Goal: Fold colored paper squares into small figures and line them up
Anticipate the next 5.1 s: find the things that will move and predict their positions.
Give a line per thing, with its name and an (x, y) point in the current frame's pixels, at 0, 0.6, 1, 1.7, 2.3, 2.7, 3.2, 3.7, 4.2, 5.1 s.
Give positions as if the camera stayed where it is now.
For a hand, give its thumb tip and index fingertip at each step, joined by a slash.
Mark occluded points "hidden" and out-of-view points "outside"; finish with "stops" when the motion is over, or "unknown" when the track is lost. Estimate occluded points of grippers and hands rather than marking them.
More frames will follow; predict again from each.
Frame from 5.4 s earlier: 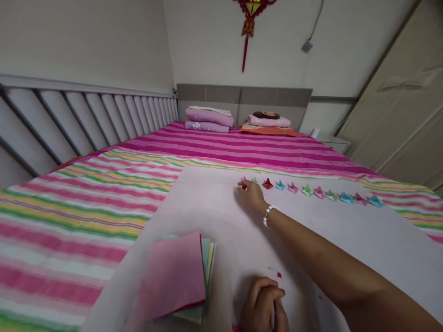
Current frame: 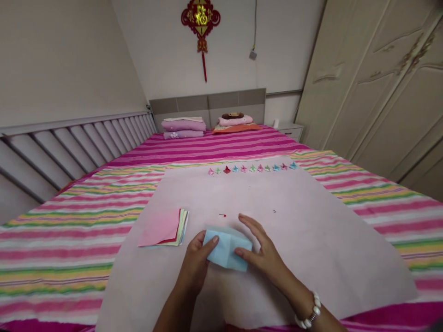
light blue paper square: (228, 249) (231, 252) (227, 249) (225, 257) (227, 252) (229, 252) (231, 257) (232, 259) (229, 255) (237, 255)
left hand: (219, 236)/(220, 235) (228, 241)/(231, 237) (224, 238)/(228, 237) (234, 254)/(234, 251) (236, 258)/(238, 248) (235, 258)/(213, 220) (231, 259)/(228, 241) (230, 253)/(225, 255) (236, 255)/(231, 247) (229, 241)/(235, 237)
right hand: (236, 247)/(238, 219) (240, 241)/(233, 246) (240, 258)/(236, 248) (239, 274)/(233, 256) (236, 262)/(236, 248) (240, 257)/(239, 241) (241, 257)/(238, 246) (240, 254)/(238, 257) (239, 254)/(239, 254) (239, 247)/(237, 238)

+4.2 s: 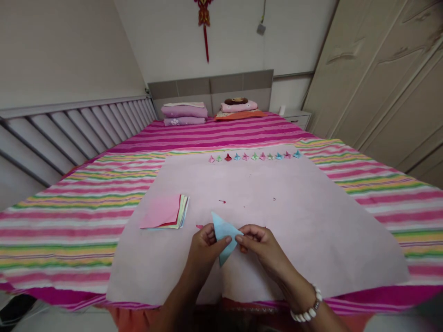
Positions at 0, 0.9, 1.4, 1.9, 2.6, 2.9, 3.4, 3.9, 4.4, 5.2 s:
light blue paper square: (226, 237) (234, 237) (234, 239) (234, 240) (233, 240) (230, 239) (228, 236) (228, 240) (230, 242) (233, 229)
left hand: (233, 237)/(228, 230) (226, 225)/(232, 221) (228, 224)/(231, 227) (226, 224)/(229, 222) (228, 227)/(230, 223) (233, 235)/(230, 225) (230, 231)/(224, 219) (220, 232)/(221, 220) (221, 235)/(224, 222) (232, 237)/(231, 228)
right hand: (236, 236)/(236, 237) (236, 230)/(234, 222) (236, 232)/(234, 222) (236, 233)/(234, 225) (235, 233)/(233, 225) (233, 232)/(232, 225) (231, 231)/(229, 230) (237, 237)/(230, 226) (237, 237)/(227, 229) (242, 219)/(238, 228)

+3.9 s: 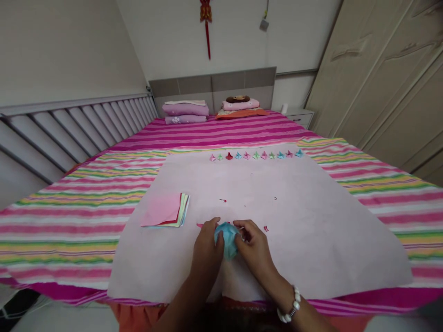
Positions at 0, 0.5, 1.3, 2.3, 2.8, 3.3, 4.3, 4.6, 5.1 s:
light blue paper square: (228, 239) (230, 241) (233, 228) (226, 236) (232, 228) stops
left hand: (220, 231)/(221, 219) (221, 234)/(224, 221) (232, 237)/(232, 227) (225, 220)/(227, 228) (234, 236)/(227, 214) (231, 236)/(228, 222) (231, 240)/(227, 237) (228, 237)/(237, 238) (234, 235)/(233, 236)
right hand: (237, 236)/(231, 225) (237, 236)/(227, 228) (242, 219)/(238, 227) (229, 243)/(233, 247) (233, 234)/(238, 240) (235, 234)/(236, 236) (237, 236)/(237, 237) stops

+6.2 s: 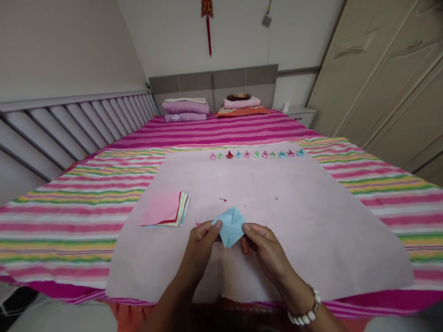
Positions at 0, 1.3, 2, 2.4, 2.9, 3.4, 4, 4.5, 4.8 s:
light blue paper square: (230, 227) (233, 236) (232, 228) (234, 236) (234, 236) (230, 228) (231, 229) (234, 231) (236, 234)
left hand: (224, 221)/(230, 233) (238, 244)/(240, 242) (230, 230)/(233, 235) (223, 229)/(232, 229) (235, 234)/(230, 219) (223, 220)/(228, 218) (234, 233)/(236, 232) (226, 226)/(227, 236) (228, 229)/(225, 242)
right hand: (243, 223)/(244, 245) (239, 236)/(242, 237) (239, 230)/(240, 230) (244, 234)/(242, 229) (234, 230)/(236, 233) (242, 221)/(235, 220) (235, 228)/(238, 231) (240, 220)/(238, 231) (239, 222)/(235, 230)

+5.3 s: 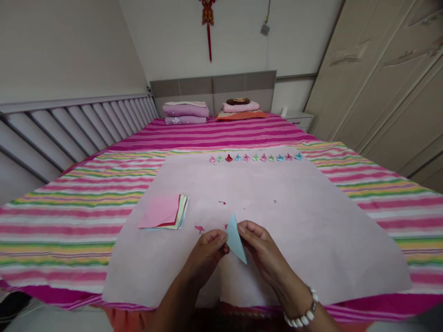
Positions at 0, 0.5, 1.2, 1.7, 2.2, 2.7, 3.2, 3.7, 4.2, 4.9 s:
light blue paper square: (235, 239) (235, 237) (231, 233) (231, 238) (232, 229) (232, 231) (230, 234) stops
left hand: (228, 232)/(224, 246) (228, 231)/(226, 242) (227, 230)/(212, 211) (228, 233)/(232, 228) (229, 234)/(229, 221) (231, 231)/(231, 227) (228, 221)/(229, 231) (226, 221)/(227, 231) (228, 235)/(223, 230) (229, 237)/(231, 233)
right hand: (238, 225)/(233, 233) (236, 232)/(233, 232) (238, 228)/(234, 231) (236, 230)/(231, 230) (241, 226)/(236, 224) (232, 232)/(234, 234) (226, 241)/(228, 247) (231, 243)/(229, 230) (236, 235)/(235, 223) (235, 235)/(234, 232)

